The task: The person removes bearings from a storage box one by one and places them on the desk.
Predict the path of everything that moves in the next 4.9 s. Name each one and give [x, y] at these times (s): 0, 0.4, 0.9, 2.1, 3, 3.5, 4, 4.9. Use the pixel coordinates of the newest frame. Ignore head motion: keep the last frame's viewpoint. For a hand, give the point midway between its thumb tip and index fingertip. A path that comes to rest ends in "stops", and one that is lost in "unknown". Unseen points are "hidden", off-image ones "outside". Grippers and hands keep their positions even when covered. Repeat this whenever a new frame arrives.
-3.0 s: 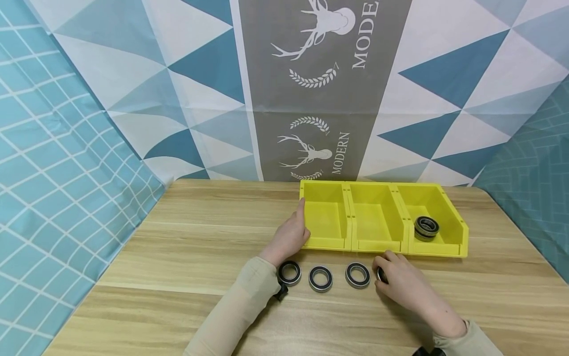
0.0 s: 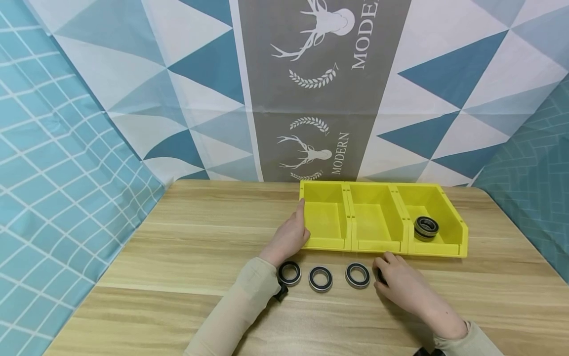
right hand: [373, 281] [371, 281] [374, 269] [416, 222] [416, 220] [413, 222] [413, 226] [413, 228]

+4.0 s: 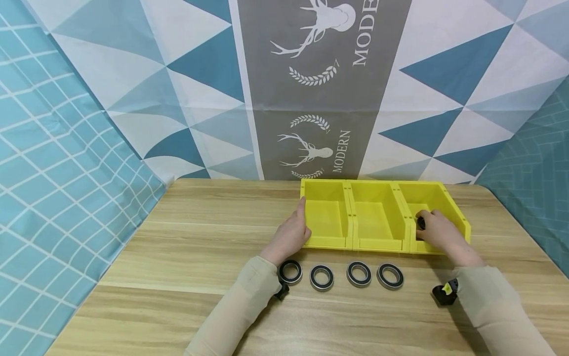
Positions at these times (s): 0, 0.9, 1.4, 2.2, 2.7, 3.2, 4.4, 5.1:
black and silver ball bearing: [425, 223] [423, 223] [425, 224] [423, 225] [423, 225] [429, 228] [438, 256] [434, 269]
right hand: [414, 224] [415, 227] [416, 226] [412, 225] [414, 227] [419, 232] [426, 258] [419, 274]

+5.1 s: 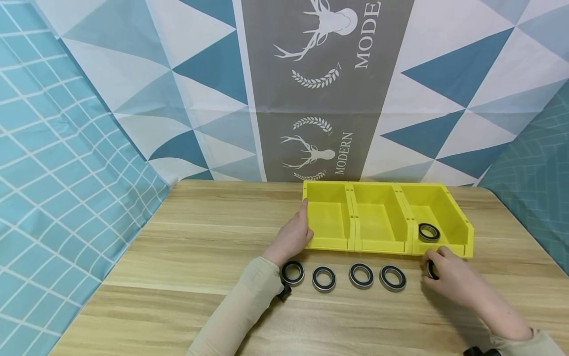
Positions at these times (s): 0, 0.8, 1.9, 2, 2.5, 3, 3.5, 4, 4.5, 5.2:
black and silver ball bearing: [436, 270] [430, 276] stops
right hand: [421, 276] [415, 283] stops

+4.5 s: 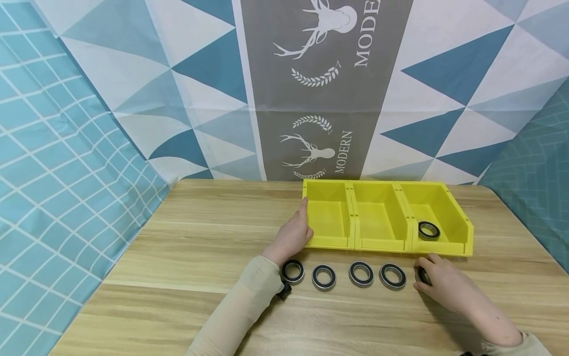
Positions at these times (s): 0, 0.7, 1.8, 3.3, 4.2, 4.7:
right hand: [412, 282] [412, 282] [415, 276] [420, 232] [416, 230] [415, 229]

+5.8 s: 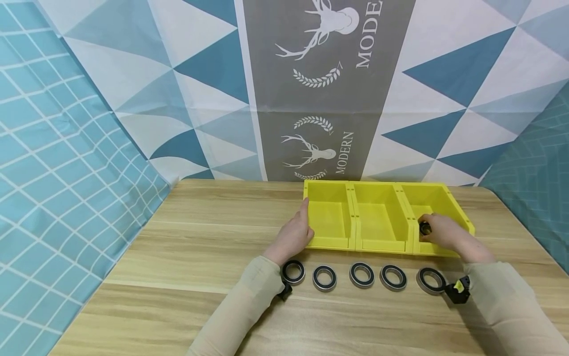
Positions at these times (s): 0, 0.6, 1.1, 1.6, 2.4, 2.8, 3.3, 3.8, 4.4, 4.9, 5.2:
right hand: [417, 233] [419, 232] [418, 231] [419, 229] [419, 228] [418, 228] [418, 227] [420, 226] [423, 225] [425, 225] [428, 228]

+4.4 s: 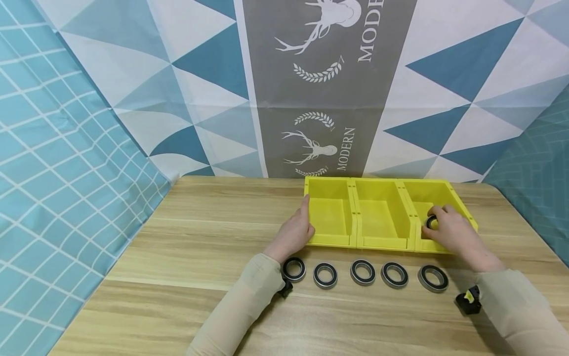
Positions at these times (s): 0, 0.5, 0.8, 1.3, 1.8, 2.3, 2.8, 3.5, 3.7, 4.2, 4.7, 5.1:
black and silver ball bearing: [434, 223] [437, 223] [440, 225] [444, 227] [449, 234] [453, 242] [454, 248] [457, 259] [458, 261] [462, 267] [464, 272] [464, 273]
right hand: [425, 223] [428, 223] [431, 225] [434, 227] [439, 234] [443, 243] [444, 249] [446, 261] [446, 264] [450, 272] [451, 277] [451, 278]

